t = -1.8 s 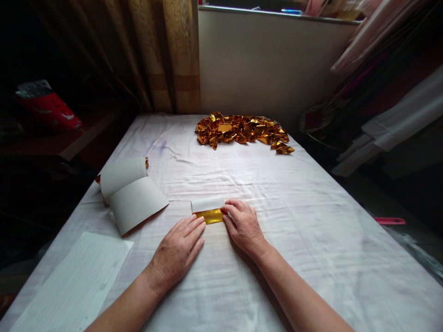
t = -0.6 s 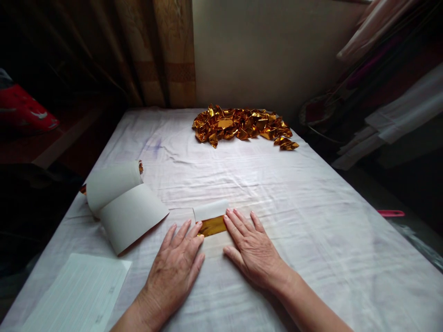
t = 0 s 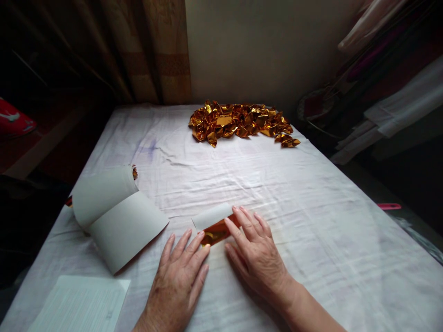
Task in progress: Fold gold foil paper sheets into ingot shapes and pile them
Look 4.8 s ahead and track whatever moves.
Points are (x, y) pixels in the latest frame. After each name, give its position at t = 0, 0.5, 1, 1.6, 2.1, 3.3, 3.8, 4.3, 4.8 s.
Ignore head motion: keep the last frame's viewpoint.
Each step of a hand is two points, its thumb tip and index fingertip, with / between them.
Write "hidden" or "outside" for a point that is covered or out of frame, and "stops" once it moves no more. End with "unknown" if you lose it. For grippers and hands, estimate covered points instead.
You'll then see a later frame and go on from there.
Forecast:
left hand: (199, 265)/(210, 248) (199, 264)/(210, 243) (193, 258)/(203, 243) (202, 246)/(204, 242) (202, 236)/(200, 240) (198, 232)/(198, 234) (192, 234)/(200, 230) (216, 246)/(217, 235) (213, 235)/(214, 242)
right hand: (231, 241)/(225, 222) (222, 248)/(212, 239) (208, 252)/(210, 240) (209, 244)/(208, 242) (214, 233)/(213, 239) (211, 234)/(211, 236) (215, 233)/(212, 237) (231, 231)/(224, 228) (231, 232)/(222, 225)

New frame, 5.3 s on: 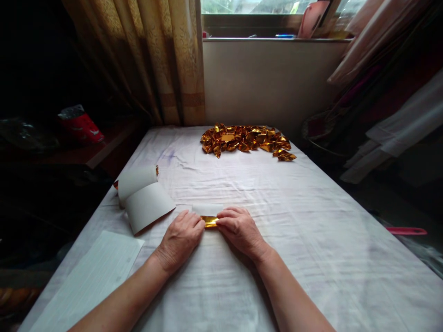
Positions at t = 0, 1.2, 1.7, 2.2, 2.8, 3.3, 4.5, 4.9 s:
left hand: (203, 227)/(203, 230) (214, 244)/(214, 222) (214, 245)/(216, 224) (214, 244)/(216, 223) (214, 244)/(216, 224) (214, 243)/(216, 225) (198, 228)/(203, 224) (199, 228)/(202, 221)
right hand: (217, 224)/(214, 226) (221, 216)/(222, 220) (220, 215)/(221, 219) (220, 217)/(221, 219) (221, 215)/(221, 219) (220, 216)/(220, 217) (212, 228)/(212, 221) (213, 224)/(212, 220)

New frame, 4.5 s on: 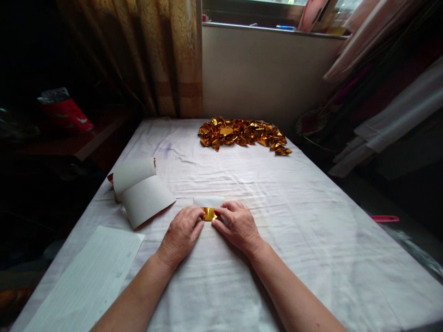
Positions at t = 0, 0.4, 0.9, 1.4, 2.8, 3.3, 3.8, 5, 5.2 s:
left hand: (201, 220)/(205, 217) (202, 220)/(205, 214) (204, 217)/(205, 212) (205, 217)/(205, 211) (202, 215)/(201, 211) (201, 216)/(203, 214) (200, 216)/(203, 214) (211, 222)/(214, 209) (205, 221)/(208, 207)
right hand: (214, 220)/(213, 213) (215, 216)/(213, 213) (213, 219)/(213, 213) (212, 220)/(213, 212) (217, 211)/(216, 208) (219, 211)/(214, 206) (218, 232)/(215, 211) stops

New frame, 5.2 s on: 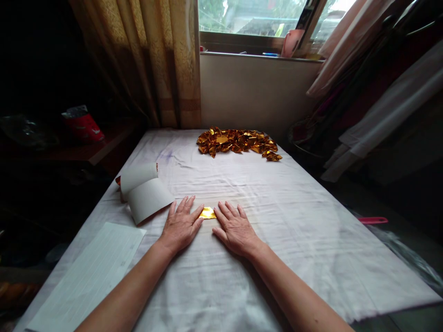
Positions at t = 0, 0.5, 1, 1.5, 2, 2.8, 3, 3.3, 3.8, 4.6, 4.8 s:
left hand: (201, 219)/(204, 206) (194, 229)/(197, 216) (191, 227)/(197, 215) (191, 224)/(197, 215) (198, 217)/(198, 213) (205, 217)/(202, 209) (202, 216)/(202, 210) (198, 215)/(200, 208) (196, 212)/(198, 205) (199, 215)/(199, 205) (199, 215)/(199, 205)
right hand: (212, 229)/(213, 209) (214, 228)/(215, 208) (200, 232)/(198, 212) (213, 228)/(211, 212) (218, 224)/(214, 218) (212, 223)/(211, 225) (212, 224)/(208, 223) (229, 225)/(218, 213) (216, 225)/(208, 212) (210, 220)/(208, 218) (211, 221)/(209, 216)

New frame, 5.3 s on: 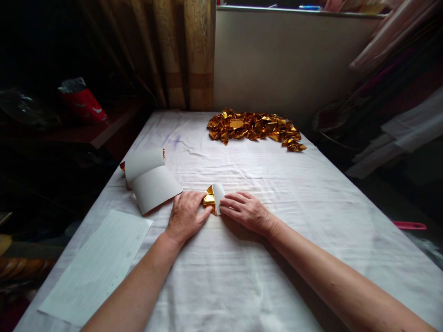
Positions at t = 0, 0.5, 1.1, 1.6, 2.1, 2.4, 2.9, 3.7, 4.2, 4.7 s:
gold foil paper sheet with white backing: (214, 200) (217, 207) stops
left hand: (208, 208)/(208, 196) (212, 216)/(209, 216) (215, 219)/(210, 217) (216, 220)/(210, 218) (215, 220)/(211, 217) (215, 220)/(211, 217) (212, 220)/(210, 217) (203, 210)/(208, 214) (210, 219)/(211, 219) (216, 220)/(211, 219)
right hand: (226, 214)/(219, 213) (224, 220)/(221, 221) (221, 214)/(224, 217) (220, 212)/(224, 216) (219, 214)/(223, 215) (221, 213)/(223, 213) (235, 204)/(227, 202) (240, 212)/(228, 201) (227, 214)/(223, 216) (226, 214)/(225, 214)

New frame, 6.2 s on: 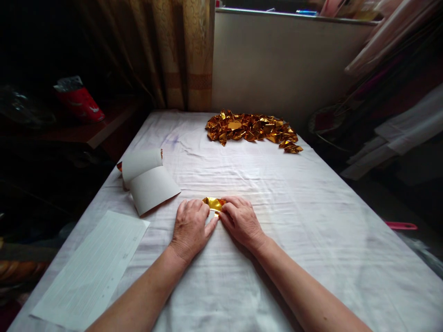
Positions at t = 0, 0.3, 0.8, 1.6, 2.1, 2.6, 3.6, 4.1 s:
left hand: (215, 216)/(209, 218) (215, 217)/(208, 218) (215, 218)/(208, 219) (201, 224)/(205, 218) (206, 217)/(207, 216) (201, 208)/(202, 209) (198, 203)/(198, 204) (198, 202)/(198, 203)
right hand: (220, 212)/(220, 213) (219, 214)/(221, 213) (223, 211)/(220, 208) (217, 223)/(213, 218) (214, 224)/(213, 216) (219, 211)/(215, 212) (213, 211)/(209, 200) (215, 219)/(215, 200)

